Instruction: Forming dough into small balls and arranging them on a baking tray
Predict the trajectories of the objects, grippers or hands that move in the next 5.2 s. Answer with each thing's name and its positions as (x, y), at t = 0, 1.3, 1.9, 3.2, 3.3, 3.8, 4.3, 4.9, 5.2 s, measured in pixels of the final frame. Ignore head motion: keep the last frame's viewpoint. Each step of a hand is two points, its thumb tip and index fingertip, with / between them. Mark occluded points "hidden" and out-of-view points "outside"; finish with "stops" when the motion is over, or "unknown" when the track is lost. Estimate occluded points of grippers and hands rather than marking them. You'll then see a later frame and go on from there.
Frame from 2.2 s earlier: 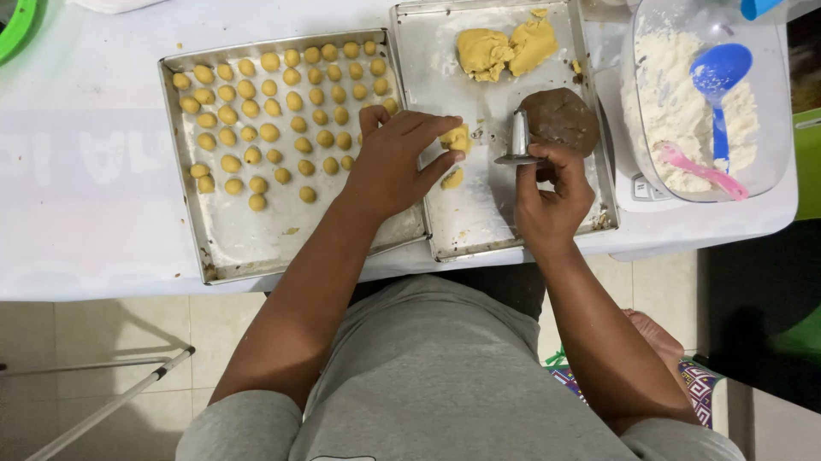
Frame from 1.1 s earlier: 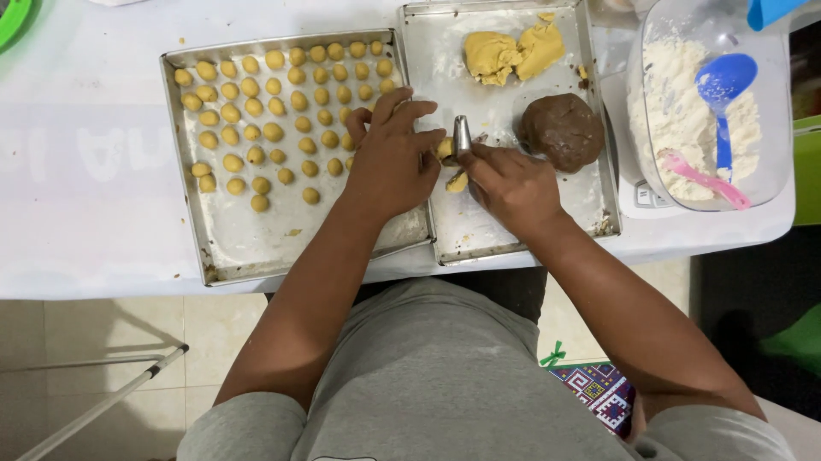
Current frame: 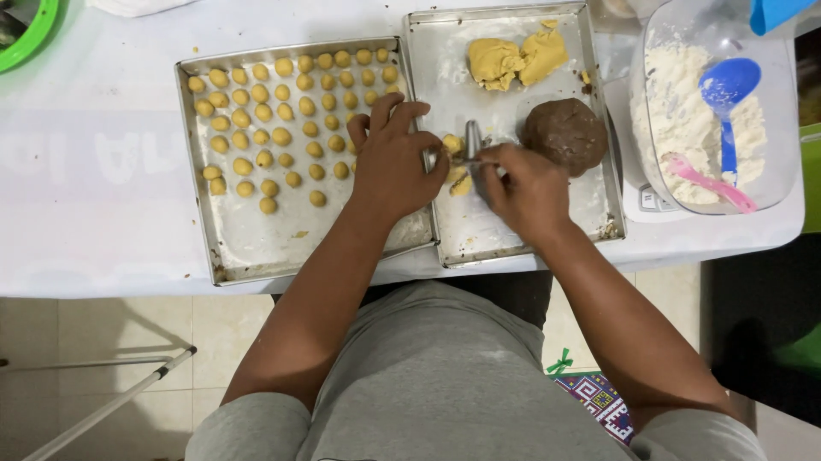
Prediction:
metal cone-shaped nozzle: (472, 145) (470, 121) (486, 115) (493, 117) (499, 116) (502, 117) (465, 109) (459, 107) (482, 115)
left hand: (443, 155)/(435, 154) (434, 149)/(440, 146) (441, 152)/(441, 141) (442, 149)/(439, 140) (443, 150)/(438, 137) (439, 130)/(458, 114) (428, 129)/(438, 126) (430, 133)/(437, 129) (436, 136)/(444, 126)
right hand: (483, 162)/(479, 159) (487, 136)/(474, 132) (501, 132)/(494, 124) (509, 133)/(503, 127) (514, 131)/(510, 126) (516, 134)/(512, 129) (481, 125)/(471, 123) (478, 122)/(468, 122) (500, 130)/(492, 128)

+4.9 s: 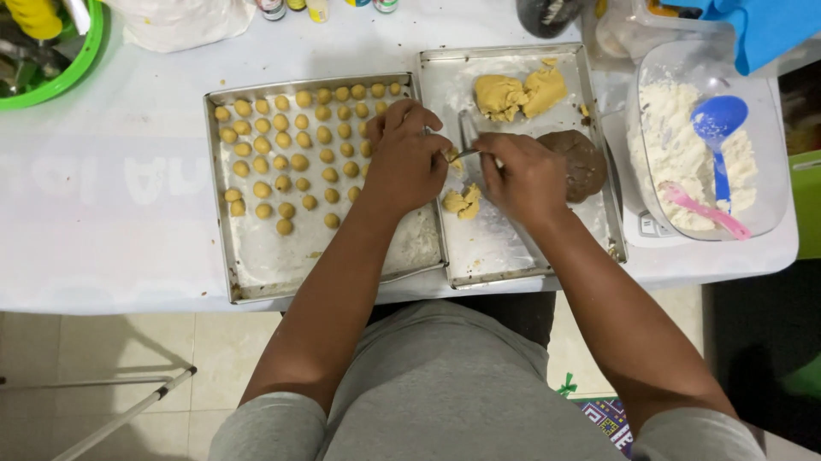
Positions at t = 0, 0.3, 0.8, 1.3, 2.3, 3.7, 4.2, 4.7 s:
metal cone-shaped nozzle: (468, 137) (489, 144) (503, 166) (515, 177) (498, 225) (528, 205) (546, 200) (535, 206)
small yellow dough lump: (453, 159) (455, 158) (455, 160) (455, 160) (455, 160) (455, 160) (466, 170) (477, 180)
left hand: (439, 159)/(446, 155) (446, 163)/(453, 153) (446, 205)/(448, 188) (449, 216)/(450, 194) (450, 222)/(458, 213) (480, 232)/(480, 212) (472, 192)/(494, 165) (464, 184)/(482, 168)
right hand: (486, 151)/(477, 150) (506, 158)/(499, 156) (516, 186)/(510, 180) (530, 193)/(527, 186) (516, 231)/(509, 243) (544, 219)/(546, 211) (551, 214)/(562, 207) (551, 220)/(554, 211)

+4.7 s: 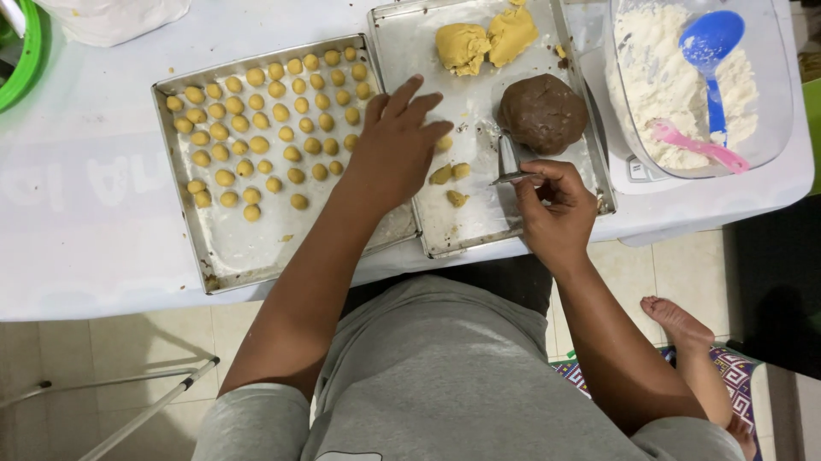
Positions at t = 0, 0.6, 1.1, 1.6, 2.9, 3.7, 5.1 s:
metal cone-shaped nozzle: (507, 163) (505, 163) (500, 155) (489, 105) (470, 100) (472, 120) (488, 137)
small yellow dough lump: (444, 142) (450, 138) (448, 134) (437, 120) (426, 124) stops
left hand: (430, 148)/(448, 129) (444, 139)/(445, 135) (434, 138)/(441, 127) (424, 118)/(432, 99) (413, 136)/(423, 117) (420, 114)/(412, 115) (414, 133)/(423, 116)
right hand: (525, 176)/(526, 166) (521, 178)/(523, 168) (514, 168)/(517, 157) (503, 122)/(501, 112) (487, 116)/(477, 104) (489, 137)/(480, 127) (507, 154)/(500, 144)

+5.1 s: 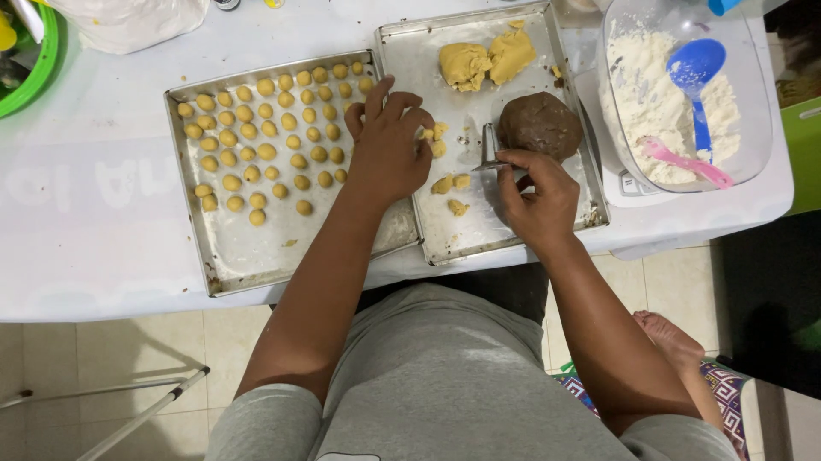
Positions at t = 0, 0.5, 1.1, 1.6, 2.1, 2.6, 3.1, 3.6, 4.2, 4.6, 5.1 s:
metal cone-shaped nozzle: (490, 150) (478, 151) stops
small yellow dough ball: hidden hidden hidden (540, 195) (539, 203) (459, 225) (425, 226) (387, 228) hidden hidden hidden
left hand: (419, 144)/(428, 128) (449, 125)/(450, 109) (387, 174)/(401, 136) (382, 178)/(397, 152) (396, 191)/(403, 172) (397, 186)/(407, 178) (345, 176)/(420, 147) (296, 193)/(377, 143) (349, 170)/(413, 136) (327, 191)/(392, 146) (317, 180)/(390, 129)
right hand: (508, 166)/(502, 156) (500, 166)/(489, 138) (499, 201)/(494, 207) (552, 188)/(552, 190) (546, 207)/(548, 194) (469, 228)/(459, 209) (370, 283)/(361, 214) (404, 255)/(380, 218) (385, 318)/(350, 274) (386, 334)/(350, 293) (409, 260)/(392, 222)

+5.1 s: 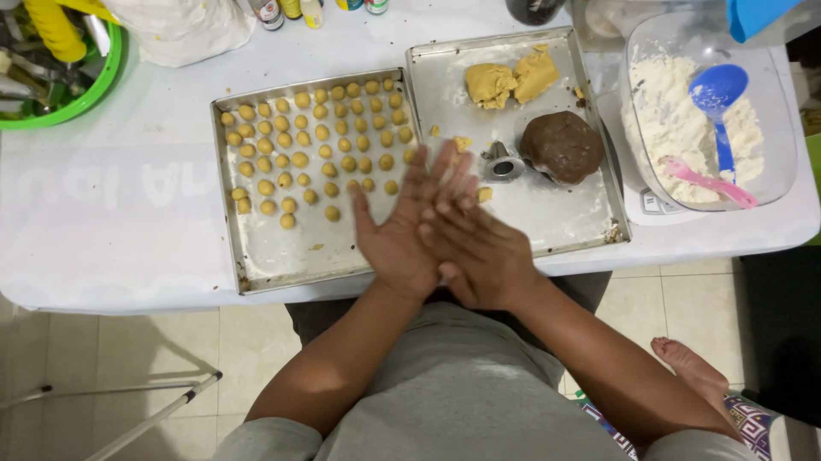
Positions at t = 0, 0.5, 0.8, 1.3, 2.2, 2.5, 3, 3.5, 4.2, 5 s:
small yellow dough ball: hidden hidden (412, 241) (456, 213) (482, 181) (472, 182) (457, 183) (442, 184) (426, 197) (403, 204)
left hand: (352, 187)/(423, 142) (358, 171)/(414, 123) (354, 170)/(401, 124) (427, 178)/(479, 162) (480, 181)/(481, 161) (399, 142)/(458, 120) (352, 153)/(412, 105) (354, 152)/(422, 106) (369, 148)/(441, 116) (316, 248)/(311, 226)
right hand: (438, 267)/(423, 229) (422, 310)/(389, 279) (435, 315)/(399, 274) (452, 225)/(444, 181) (481, 191)/(483, 167) (460, 204)/(450, 192) (451, 218)/(437, 173) (451, 221)/(440, 173) (468, 232)/(450, 173) (485, 217)/(489, 177)

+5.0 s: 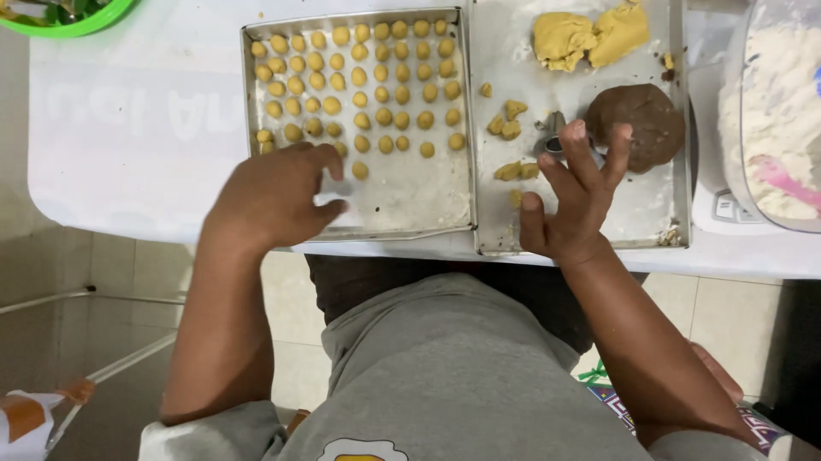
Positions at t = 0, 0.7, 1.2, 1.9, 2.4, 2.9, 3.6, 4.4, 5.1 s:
small yellow dough ball: (438, 173) (416, 176) (450, 174) (459, 170) (466, 166) hidden hidden hidden hidden
small yellow dough piece: (529, 170) (529, 170) (529, 170) (529, 170) (528, 170) (623, 203) (511, 222) (508, 184) hidden
left hand: (338, 208)/(335, 182) (417, 187)/(434, 174) (440, 194)/(449, 166) (458, 182)/(455, 159) (455, 160)/(475, 161) (451, 161)/(475, 162) (471, 169)/(468, 171) (492, 189)/(498, 165) (395, 114)/(481, 98)
right hand: (527, 200)/(540, 155) (537, 184)/(561, 161) (535, 183)/(541, 163) (605, 161)/(626, 143) (527, 182)/(532, 166) (629, 207)/(635, 200) (517, 221)/(512, 211) (508, 202)/(512, 174) (408, 212)/(397, 154)

